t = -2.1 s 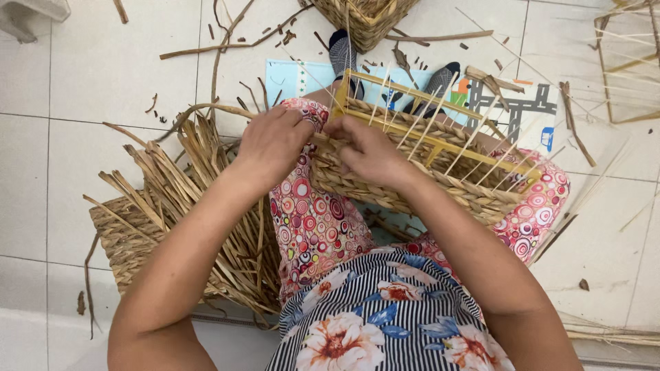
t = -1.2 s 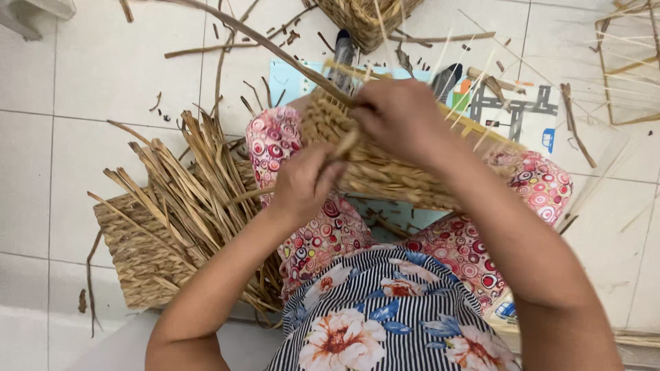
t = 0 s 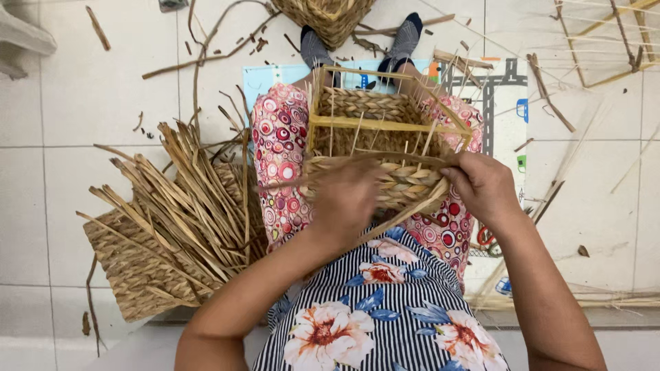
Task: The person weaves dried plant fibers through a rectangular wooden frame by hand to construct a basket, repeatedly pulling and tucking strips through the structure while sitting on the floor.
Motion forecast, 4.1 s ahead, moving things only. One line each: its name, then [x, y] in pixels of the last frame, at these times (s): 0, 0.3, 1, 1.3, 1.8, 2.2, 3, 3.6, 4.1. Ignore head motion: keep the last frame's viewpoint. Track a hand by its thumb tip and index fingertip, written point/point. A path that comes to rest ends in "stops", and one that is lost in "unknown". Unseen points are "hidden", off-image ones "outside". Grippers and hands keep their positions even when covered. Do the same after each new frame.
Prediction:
partly woven rectangular basket: [382, 144] [375, 141] [371, 145] [376, 140] [372, 142] [356, 136] [382, 138] [364, 135] [362, 133]
long dried fiber strip: [384, 227] [366, 236] [370, 228] [352, 241] [335, 254] [313, 260] [399, 213] [411, 194] hidden
short dried fiber strip: [356, 165] [459, 243] [396, 169] [382, 167] [353, 175] [228, 213] hidden hidden hidden
long dried fiber strip: hidden hidden hidden hidden [185, 146] [448, 66] [283, 181] [302, 187] [304, 199]
left hand: [380, 180]/[382, 164] [442, 171]/[441, 163] [354, 183]/[352, 175] [223, 176]/[225, 170] [199, 161]/[200, 161] [304, 216]/[317, 207] [399, 194]/[403, 171] [403, 172]/[408, 166] [418, 173]/[414, 157]
right hand: [442, 172]/[447, 164] [450, 178]/[449, 167] [442, 154]/[441, 151] [448, 152]/[448, 151] [435, 164]/[435, 163] [371, 202]/[366, 177] [447, 182]/[450, 173] [430, 161]/[431, 152] [430, 171]/[429, 166]

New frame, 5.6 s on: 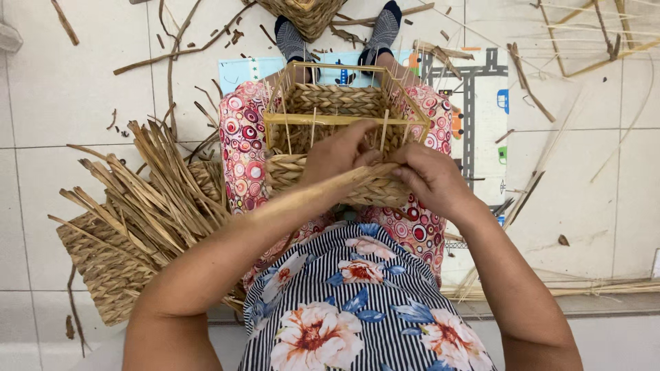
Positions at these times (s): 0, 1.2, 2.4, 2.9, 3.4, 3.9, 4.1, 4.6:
long dried fiber strip: [309, 196] [240, 190] [324, 215] [248, 163] [260, 183] [246, 189] [287, 171] [247, 201]
long dried fiber strip: hidden hidden [218, 203] hidden hidden hidden hidden [283, 84]
left hand: [389, 161]/[376, 132] [329, 170]/[333, 159] [372, 156]/[366, 142] [345, 173]/[348, 162] [349, 192]/[341, 167] [327, 158]/[323, 152] [253, 151]/[254, 144] [323, 177]/[320, 169]
right hand: [395, 170]/[394, 164] [384, 149]/[382, 143] [376, 171]/[377, 167] [370, 171]/[363, 160] [371, 151]/[370, 148] [353, 167]/[359, 155] [351, 166]/[356, 156] [358, 157]/[363, 158]

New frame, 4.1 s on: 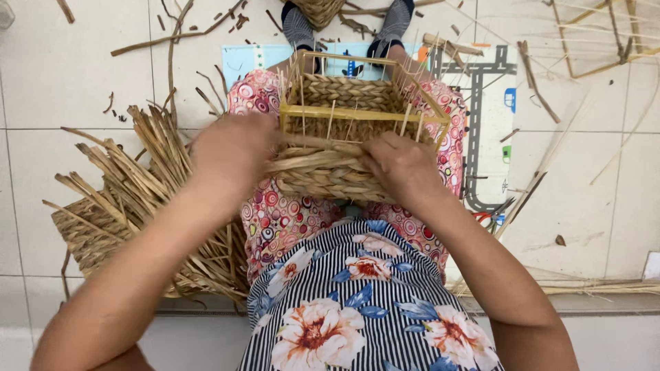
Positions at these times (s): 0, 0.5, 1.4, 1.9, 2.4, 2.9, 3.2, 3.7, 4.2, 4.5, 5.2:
partly woven rectangular basket: [359, 129] [359, 133] [369, 138] [367, 142] [372, 136] [372, 137] [371, 129] [370, 128] [367, 126] [370, 125] [374, 114]
long dried fiber strip: [294, 163] [255, 192] [295, 195] [300, 196] [303, 194] [303, 190] [298, 179] [298, 179] [298, 179] [298, 179] [252, 211]
long dried fiber strip: hidden [294, 74] [340, 258] [304, 249] [334, 240] [425, 241] [386, 182] [371, 147] [298, 57] [303, 70] [330, 156]
left hand: [261, 141]/[263, 134] [331, 170]/[329, 162] [359, 106]/[360, 102] [370, 163]/[382, 166] [368, 163]/[371, 161] [355, 149]/[373, 146] [348, 122]/[364, 121] [364, 137]/[365, 131] [347, 143]/[349, 150] [368, 122]/[362, 139] [344, 199]/[342, 182]
right hand: [360, 160]/[366, 150] [367, 150]/[372, 152] [378, 176]/[386, 169] [385, 178]/[386, 162] [387, 180]/[391, 161] [384, 177]/[391, 165] [387, 189]/[400, 159] [399, 165]/[404, 156] [368, 154]/[369, 137] [342, 164]/[343, 147] [350, 212]/[356, 189]

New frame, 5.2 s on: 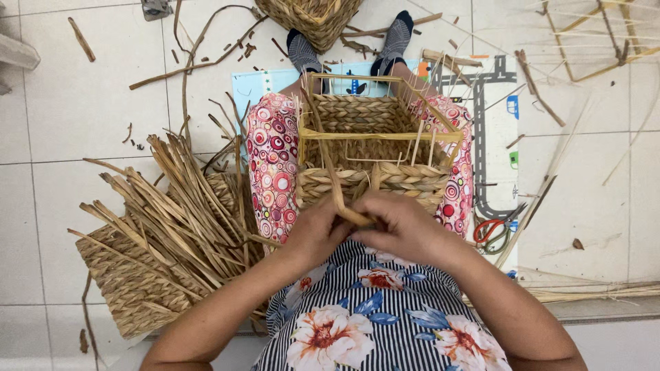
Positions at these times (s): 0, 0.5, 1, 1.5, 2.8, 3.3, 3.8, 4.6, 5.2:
long dried fiber strip: [263, 240] [253, 240] [250, 238] [218, 184] [299, 162] [258, 126] [258, 128] [255, 188] [236, 217]
long dried fiber strip: [335, 185] [320, 209] [275, 238] [329, 185] [323, 232] [331, 227] [235, 174] [265, 111] [291, 153]
left hand: [351, 225]/[348, 208] [334, 194]/[346, 187] [341, 194]/[340, 196] [314, 175]/[310, 173] [358, 172]/[354, 179] [331, 179]/[334, 169] [333, 172]/[323, 168] [314, 219]/[316, 208] [349, 170]/[334, 167]
right hand: [356, 238]/[361, 217] [312, 280]/[279, 263] [378, 158]/[372, 147] [375, 159]/[369, 157] [370, 186]/[368, 176] [358, 173]/[355, 167] [363, 165]/[360, 157] [343, 168]/[348, 162] [353, 189]/[352, 180]

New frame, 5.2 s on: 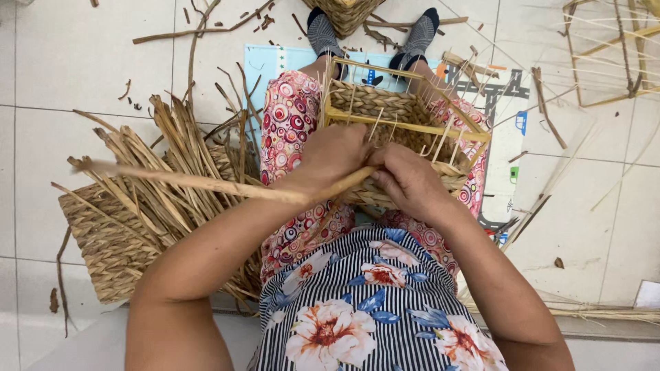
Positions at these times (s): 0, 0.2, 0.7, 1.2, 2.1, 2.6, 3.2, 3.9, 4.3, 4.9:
long dried fiber strip: [247, 190] [267, 211] [272, 138] [287, 163] [237, 158] [250, 211] [331, 170] [200, 167] [215, 70] [355, 88]
long dried fiber strip: [317, 130] [324, 146] [342, 185] [322, 163] [286, 123] [283, 145] [234, 196] hidden hidden hidden
left hand: [370, 157]/[354, 151] [369, 152]/[357, 149] [347, 162]/[342, 145] [330, 179]/[330, 168] [338, 157]/[344, 152] [351, 173]/[350, 174] [325, 166]/[317, 153] [321, 153]/[301, 151] [325, 136]/[326, 127] [311, 126]/[311, 122]
right hand: [373, 176]/[375, 167] [377, 175]/[376, 165] [368, 169]/[362, 154] [371, 143]/[366, 137] [353, 152]/[354, 147] [344, 150]/[348, 143] [349, 144]/[348, 141] [349, 143]/[358, 136] [337, 149]/[341, 142] [315, 165]/[328, 143]

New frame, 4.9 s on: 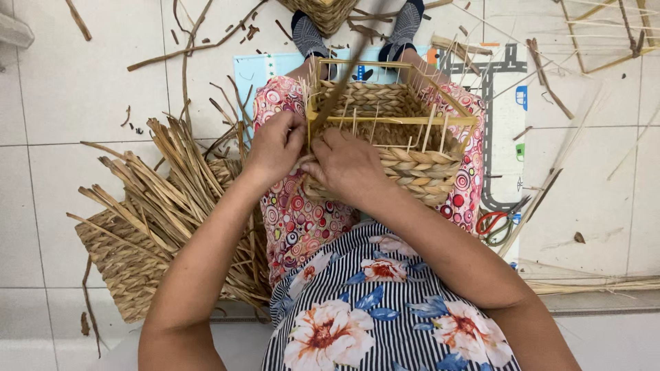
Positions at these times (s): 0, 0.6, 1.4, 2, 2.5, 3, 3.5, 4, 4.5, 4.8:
long dried fiber strip: [338, 88] [351, 124] [347, 120] [283, 224] [381, 248] [344, 268] [338, 261] [338, 261] [337, 258] hidden
long dried fiber strip: hidden [290, 168] [229, 224] [218, 205] [219, 163] [300, 85] [285, 95] [298, 103] [348, 190] [356, 201]
left hand: [299, 130]/[298, 126] [295, 138]/[291, 101] [302, 189]/[298, 162] [314, 172]/[314, 170] [300, 148]/[305, 142] [321, 130]/[323, 130] [325, 144]/[333, 146] [321, 148]/[326, 140] [320, 159]/[328, 149] [329, 154]/[335, 146]
right hand: [304, 169]/[315, 145] [319, 163]/[319, 145] [321, 163]/[309, 144] [317, 169]/[319, 157] [320, 167]/[310, 151] [333, 191]/[312, 172] [326, 154]/[323, 144] [337, 174]/[328, 157] [394, 247]/[389, 230] [417, 262]/[395, 233]

